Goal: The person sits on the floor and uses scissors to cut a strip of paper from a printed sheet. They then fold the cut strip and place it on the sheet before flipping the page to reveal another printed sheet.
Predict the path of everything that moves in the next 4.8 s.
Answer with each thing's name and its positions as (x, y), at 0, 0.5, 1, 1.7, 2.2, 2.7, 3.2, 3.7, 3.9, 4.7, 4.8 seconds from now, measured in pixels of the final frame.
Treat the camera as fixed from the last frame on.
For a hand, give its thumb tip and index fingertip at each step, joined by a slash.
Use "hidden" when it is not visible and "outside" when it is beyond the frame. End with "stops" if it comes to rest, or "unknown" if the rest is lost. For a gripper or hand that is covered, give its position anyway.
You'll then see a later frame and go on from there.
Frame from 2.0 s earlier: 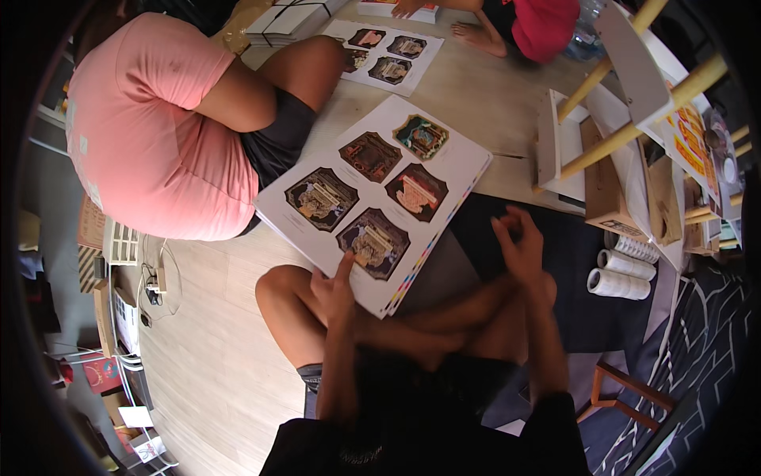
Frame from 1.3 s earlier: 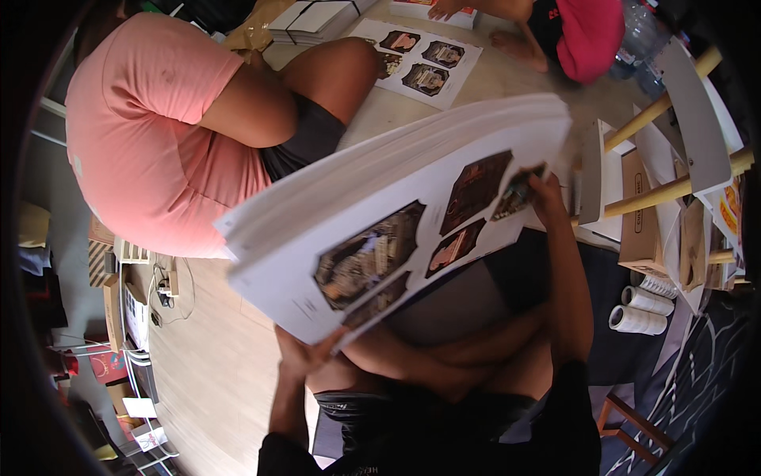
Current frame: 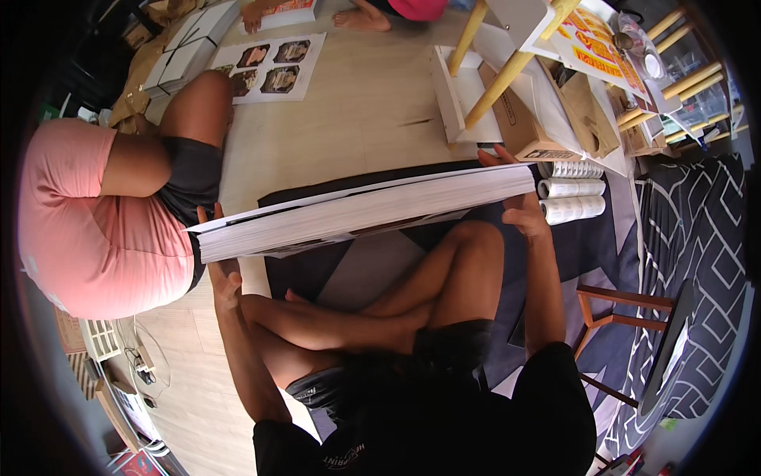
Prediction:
thick stack of printed sheets: (371, 212) (379, 221) (357, 222) (364, 231) (367, 251) (377, 269) (327, 197) (334, 211) (335, 211) (344, 205) (346, 204)
left hand: (232, 285)/(202, 211) (234, 285)/(202, 206) (247, 282)/(203, 211) (265, 278)/(221, 241) (258, 257)/(257, 253) (267, 271)/(264, 251) (228, 212)/(237, 215) (258, 195)/(254, 232) (253, 196)/(251, 232) (275, 204)/(274, 213) (278, 203)/(275, 213)
right hand: (507, 220)/(499, 148) (498, 221)/(495, 150) (491, 213)/(495, 154) (489, 214)/(513, 172) (503, 218)/(497, 203) (515, 236)/(506, 231) (437, 162)/(447, 154) (396, 152)/(412, 158) (402, 145)/(421, 157) (409, 146)/(429, 155) (410, 145)/(427, 151)

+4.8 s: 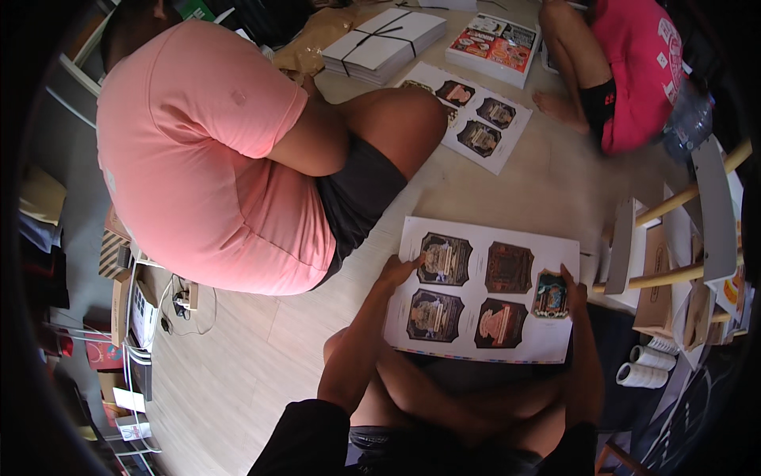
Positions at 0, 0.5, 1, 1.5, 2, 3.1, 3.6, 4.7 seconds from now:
left hand: (424, 257)/(412, 260) (417, 262)/(406, 260) (426, 263)/(413, 261) (419, 263)/(402, 263) (423, 257)/(378, 249) outside (456, 294)/(436, 272) (458, 299)/(435, 272)
right hand: (563, 269)/(567, 276) (558, 273)/(560, 275) (571, 275)/(564, 282) (523, 309)/(543, 302) (500, 322)/(527, 313) stops

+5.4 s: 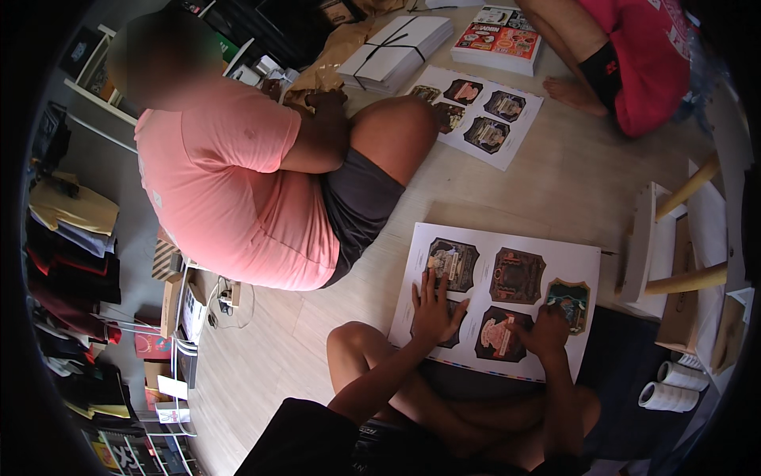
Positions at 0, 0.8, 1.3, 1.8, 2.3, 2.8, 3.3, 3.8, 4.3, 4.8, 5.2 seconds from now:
right hand: (510, 328)/(542, 316) (510, 328)/(541, 318) (510, 327)/(540, 317) (512, 328)/(540, 317) (514, 329)/(542, 317) (514, 331)/(543, 318) (515, 331)/(542, 320) (466, 289)/(485, 275) (359, 200)/(373, 193) (363, 192)/(373, 189) (348, 146)/(351, 145)

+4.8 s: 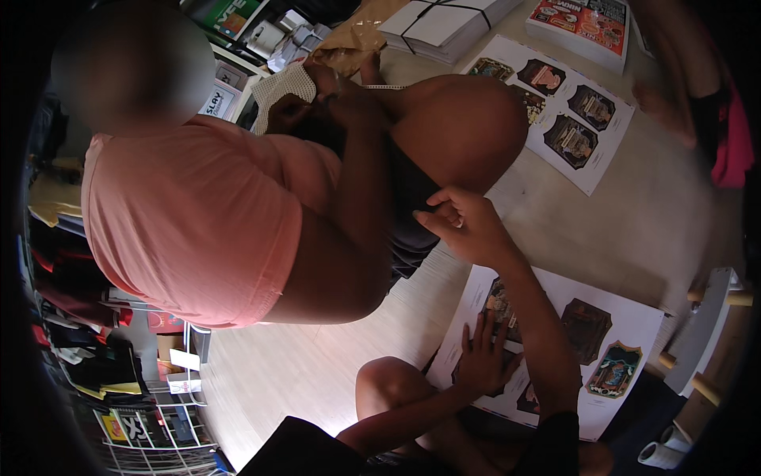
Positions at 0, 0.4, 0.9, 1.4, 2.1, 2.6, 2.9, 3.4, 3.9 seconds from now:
right hand: (420, 216)/(433, 208) (405, 150)/(409, 144) (378, 116)/(378, 106) (568, 113)/(565, 115) (539, 148)/(551, 135) (546, 150)/(554, 143) (555, 146)/(564, 137) (569, 161)/(578, 152) (422, 99)/(425, 85)

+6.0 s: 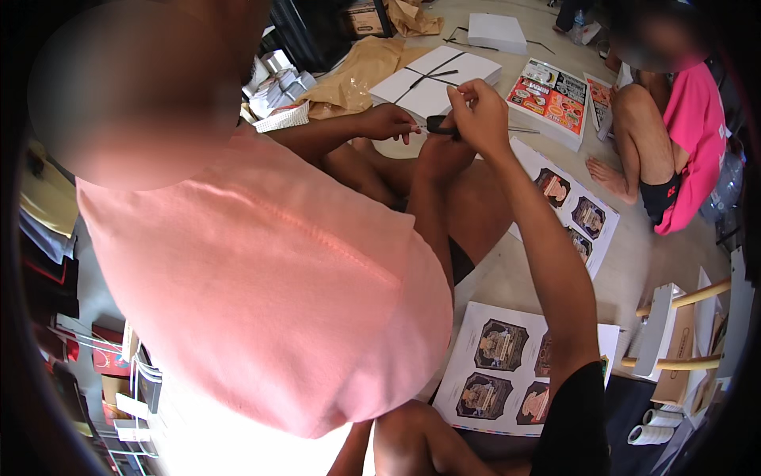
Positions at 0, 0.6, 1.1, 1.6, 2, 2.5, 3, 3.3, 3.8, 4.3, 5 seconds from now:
black-handled scissors: (449, 126) (449, 126) (449, 126) (438, 128) (439, 128) (454, 124) (491, 126) (468, 162) (475, 161) (594, 213) (567, 465)
narrow dotted paper strip: (424, 165) (424, 165) (424, 165) (424, 165) (424, 165) (424, 165) (424, 165) (424, 165) (455, 138) (584, 226) hidden
left hand: (419, 389)/(404, 373) (454, 183)/(444, 157) (456, 136)/(447, 121) (453, 145)/(445, 132) (449, 139)/(443, 128) (444, 124)/(441, 114) (320, 122)/(323, 114) (300, 167)/(305, 138) (310, 208)/(300, 173) (384, 397)/(358, 378) (540, 469)/(544, 447)
right hand: (454, 92)/(462, 94) (444, 102)/(454, 101) (445, 111)/(469, 129) (459, 137)/(467, 138) (460, 138)/(465, 133) (474, 136)/(480, 136) (484, 139)/(496, 153) (467, 170)/(468, 168) (477, 171)/(475, 167) (585, 247)/(589, 243) outside/(567, 468)

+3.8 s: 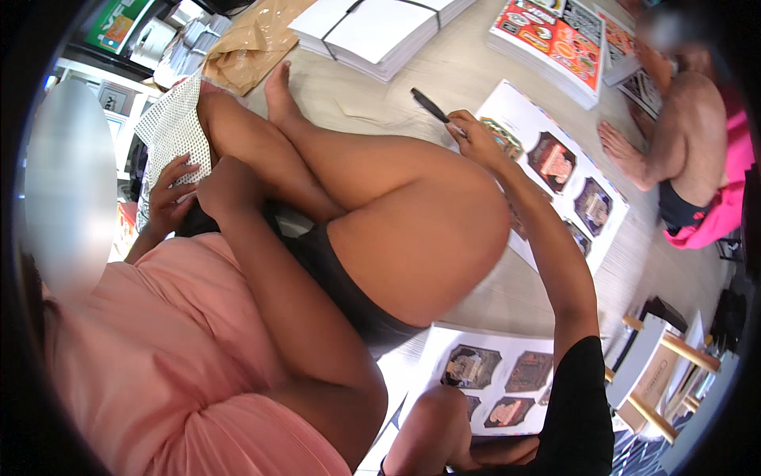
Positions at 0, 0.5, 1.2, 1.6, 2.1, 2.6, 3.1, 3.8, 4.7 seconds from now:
black-handled scissors: (445, 118) (613, 257) outside (520, 464) (536, 416) (538, 404) (528, 434) outside outside
narrow dotted paper strip: (407, 124) (566, 320) outside outside outside outside outside outside outside
left hand: (219, 241)/(193, 199) (357, 389)/(328, 377) outside (490, 468)/(492, 462) (471, 454)/(472, 448) (473, 460)/(479, 451) (478, 469)/(482, 462) (479, 472)/(481, 465) outside/(486, 473)
right hand: (448, 132)/(446, 123) (588, 287)/(593, 281) outside (513, 469)/(517, 461) (550, 405)/(545, 400) (525, 413)/(538, 407) (516, 443)/(527, 427) outside/(496, 475) outside

